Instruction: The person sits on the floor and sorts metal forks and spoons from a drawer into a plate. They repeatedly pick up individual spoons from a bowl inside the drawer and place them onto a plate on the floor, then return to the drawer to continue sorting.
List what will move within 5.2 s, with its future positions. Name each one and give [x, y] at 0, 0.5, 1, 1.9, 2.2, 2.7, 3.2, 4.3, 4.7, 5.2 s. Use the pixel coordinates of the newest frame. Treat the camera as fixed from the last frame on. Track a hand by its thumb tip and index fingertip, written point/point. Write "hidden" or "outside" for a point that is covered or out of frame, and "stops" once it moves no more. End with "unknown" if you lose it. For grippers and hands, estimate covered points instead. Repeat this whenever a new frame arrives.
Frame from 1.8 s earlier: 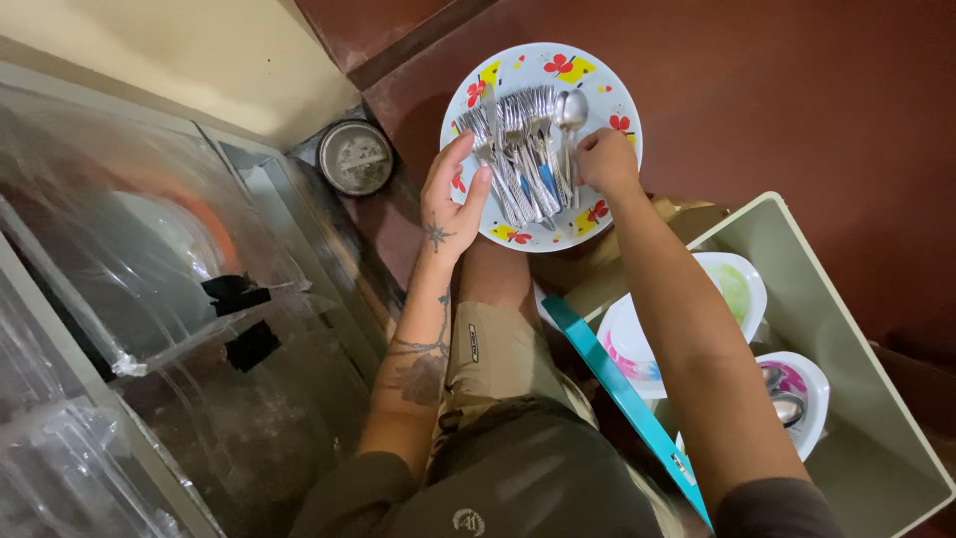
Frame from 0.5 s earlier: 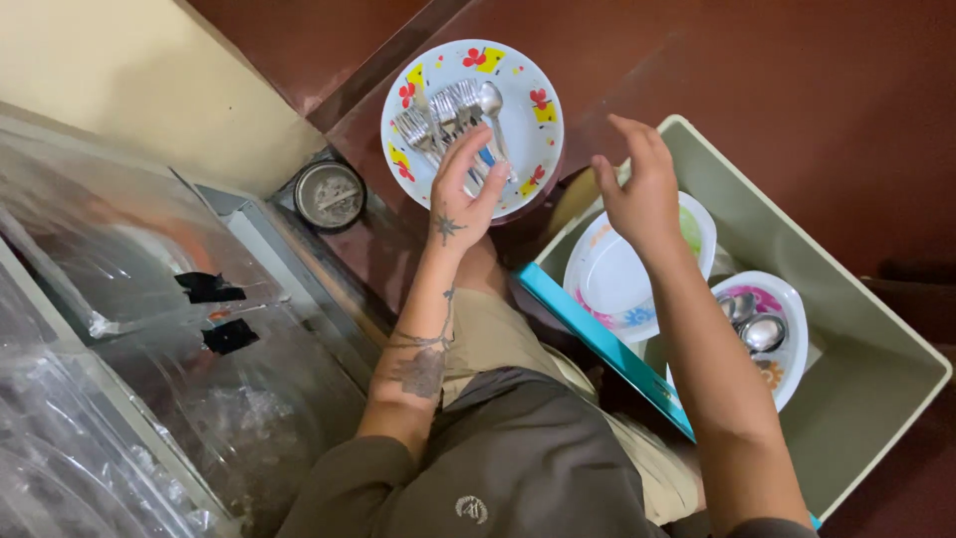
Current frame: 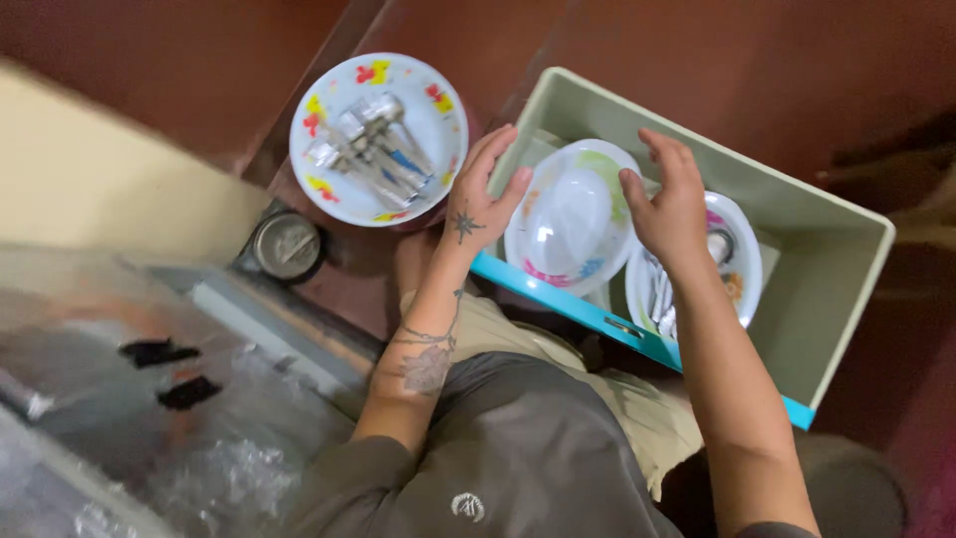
metal spoon: hidden hidden hidden [673, 264] [671, 269] [698, 255] [716, 234] [720, 234] [707, 223] [733, 250]
left hand: [527, 172]/[512, 132] [666, 207]/[673, 165] [682, 217]/[686, 184] [676, 214]/[684, 185] [673, 217]/[681, 187] [668, 210]/[673, 181] [663, 219]/[668, 187] [633, 218]/[633, 184] [619, 212]/[622, 177] [655, 229]/[659, 195]
right hand: [627, 175]/[642, 131] [770, 245]/[791, 206] [725, 271]/[722, 242] [663, 284]/[669, 295] [661, 290]/[663, 299] [703, 269]/[707, 256] [708, 242]/[718, 241] [717, 238]/[725, 231] [705, 226]/[713, 218] [731, 249]/[737, 245]

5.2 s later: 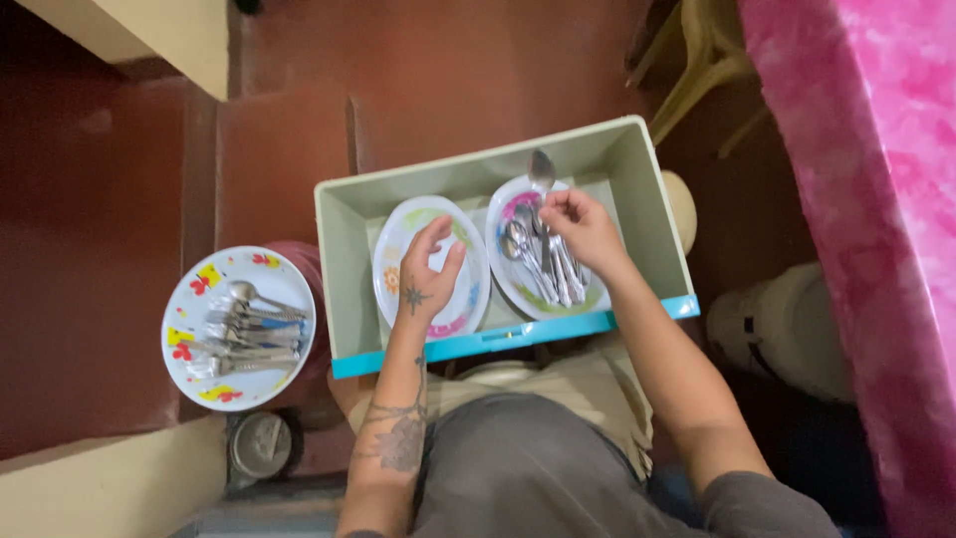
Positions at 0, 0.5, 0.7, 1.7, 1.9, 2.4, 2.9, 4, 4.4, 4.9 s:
metal spoon: [544, 211] [568, 217] [571, 214] [474, 215] [420, 216] [293, 255] [262, 277] [273, 297] stops
left hand: [462, 245]/[446, 219] [489, 246]/[477, 218] [490, 246]/[478, 218] [407, 264]/[386, 238] [353, 282]/[325, 262] [237, 342]/[201, 338] [172, 397]/[147, 393] [187, 389]/[162, 389] [200, 344]/[167, 341] [253, 286]/[201, 272]
right hand: [541, 211]/[543, 204] [570, 213]/[571, 210] [571, 211]/[572, 211] [477, 225]/[478, 207] [424, 226]/[425, 210] [306, 260]/[301, 246] [268, 275]/[268, 272] [279, 279]/[278, 274] [246, 293]/[214, 271] [286, 269]/[238, 231]

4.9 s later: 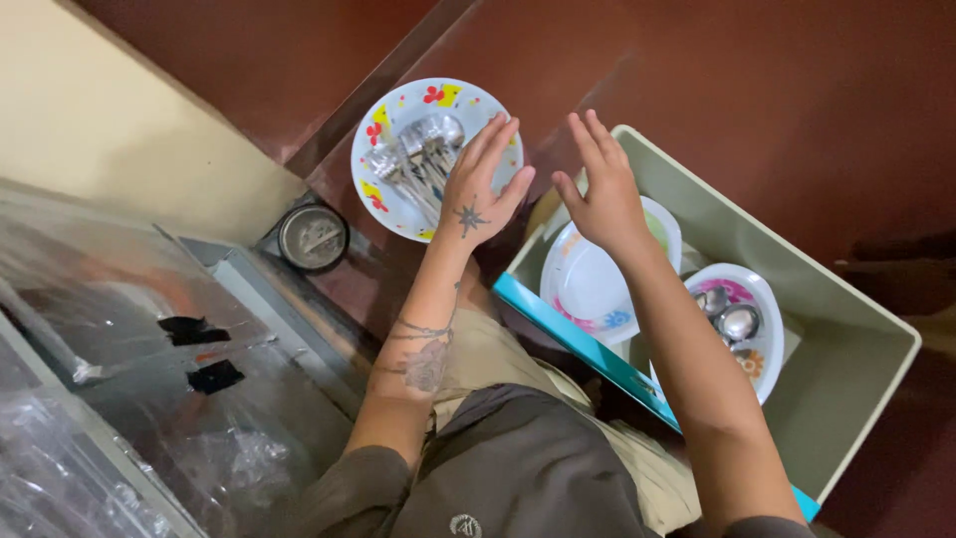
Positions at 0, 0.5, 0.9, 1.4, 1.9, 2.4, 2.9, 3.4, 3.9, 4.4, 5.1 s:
metal spoon: hidden hidden hidden [705, 326] [705, 326] [701, 320] [705, 328] [731, 320] [786, 318] [778, 313] [802, 313]
left hand: [533, 170]/[517, 120] [678, 229]/[686, 181] [742, 292]/[761, 254] [739, 302]/[748, 275] [730, 298]/[739, 273] [728, 299]/[737, 273] [729, 298]/[737, 271] [724, 299]/[737, 270] [715, 297]/[725, 268] [711, 295]/[723, 268] [705, 281]/[712, 257]
right hand: [556, 176]/[569, 115] [711, 255]/[753, 209] [783, 328]/[830, 303] [742, 335]/[736, 317] [708, 340]/[700, 339] [695, 331]/[691, 330] [690, 331]/[695, 331] [722, 328]/[718, 331] [761, 322]/[771, 321] [758, 322]/[767, 316] [780, 314]/[790, 303]

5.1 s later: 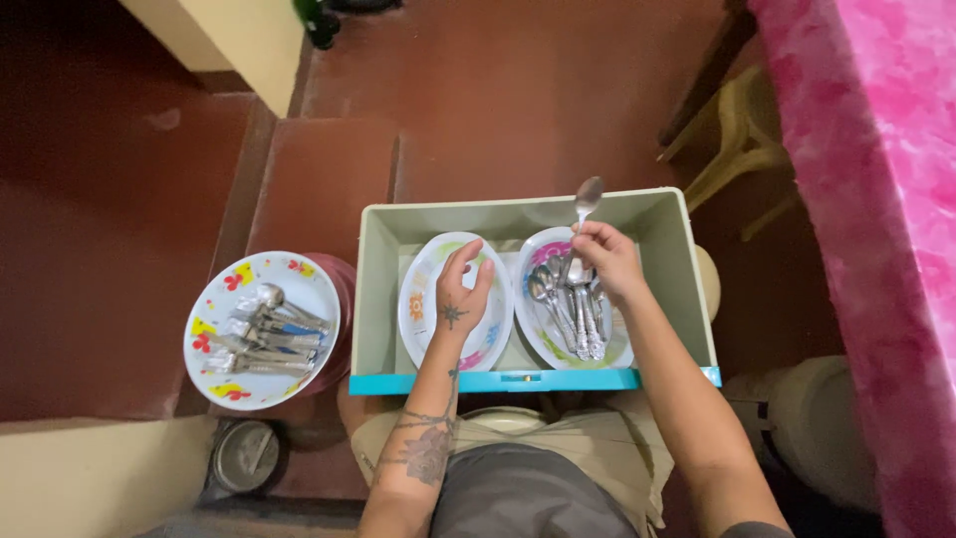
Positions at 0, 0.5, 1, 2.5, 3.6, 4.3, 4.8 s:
metal spoon: [577, 230] [505, 213] [368, 224] [294, 299] stops
left hand: [489, 262]/[480, 242] [434, 272]/[405, 241] [295, 307]/[254, 290] [214, 370]/[182, 367] [312, 294]/[280, 273] [471, 249]/[441, 208] [527, 261]/[520, 234]
right hand: [573, 240]/[575, 227] [505, 212]/[504, 211] [374, 235]/[368, 223] [295, 298]/[296, 294] [364, 260]/[363, 224] [538, 242]/[547, 194] [569, 259]/[569, 248]

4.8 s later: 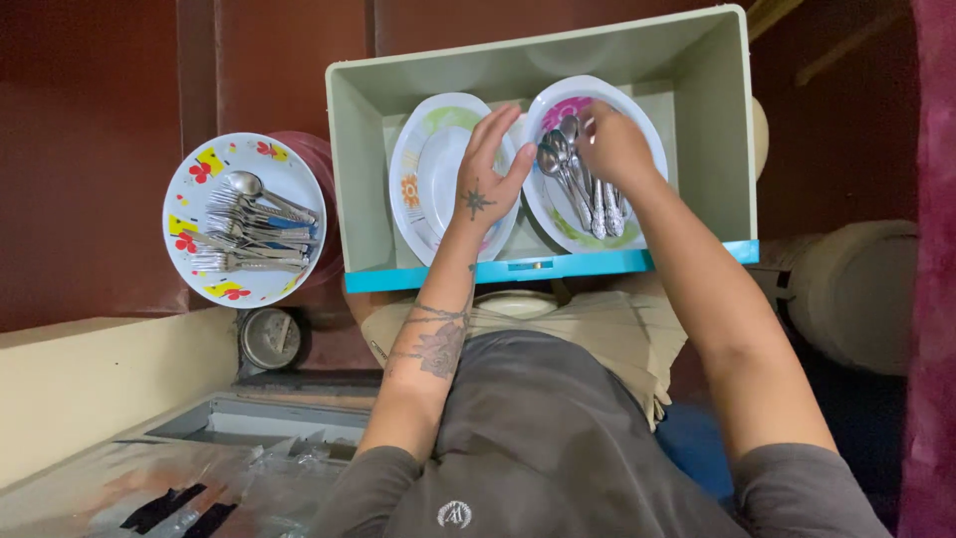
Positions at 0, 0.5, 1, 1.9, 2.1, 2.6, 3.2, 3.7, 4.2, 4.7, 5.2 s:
metal spoon: hidden [578, 165] [578, 164] [578, 143] [575, 134] [576, 127] [552, 81] [386, 106] [258, 148] [269, 180] [279, 189]
left hand: [528, 146]/[520, 111] [522, 147]/[511, 114] [523, 147]/[511, 113] [520, 151]/[509, 117] [521, 150]/[508, 116] [519, 151]/[506, 118] [486, 151]/[468, 120] [340, 189]/[313, 167] [242, 250]/[210, 243] [222, 271]/[195, 268] [222, 275]/[197, 273]
right hand: [581, 136]/[582, 121] [571, 180]/[580, 179] [573, 173]/[587, 175] [583, 155]/[583, 152] [577, 140]/[579, 132] [573, 131]/[578, 121] [550, 91]/[556, 75] [394, 115]/[392, 101] [272, 152]/[271, 145] [278, 181]/[280, 180] [285, 183]/[291, 186]

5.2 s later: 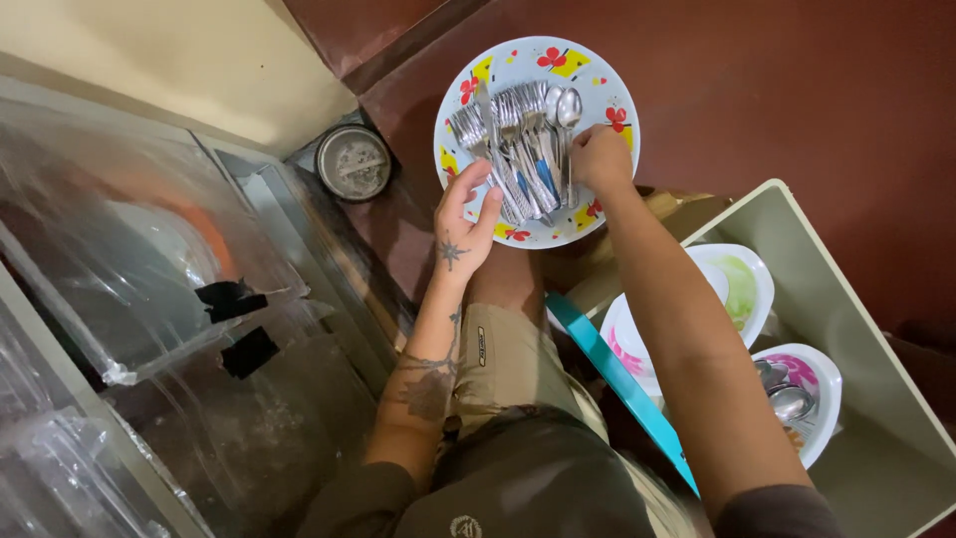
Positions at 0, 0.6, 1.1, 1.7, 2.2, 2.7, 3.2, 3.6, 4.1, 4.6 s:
left hand: [500, 190]/[485, 162] [524, 199]/[510, 169] [604, 231]/[600, 195] [763, 351]/[778, 318] [811, 399]/[844, 369] [785, 373]/[819, 348] [773, 371]/[802, 343] stops
right hand: [578, 145]/[574, 147] [614, 156]/[617, 144] [679, 231]/[694, 210] [829, 397]/[880, 384] [847, 469]/[898, 465] [724, 397]/[719, 404] [748, 401]/[740, 397] [748, 407]/[744, 399] [767, 418]/[754, 411] [772, 420]/[758, 411]

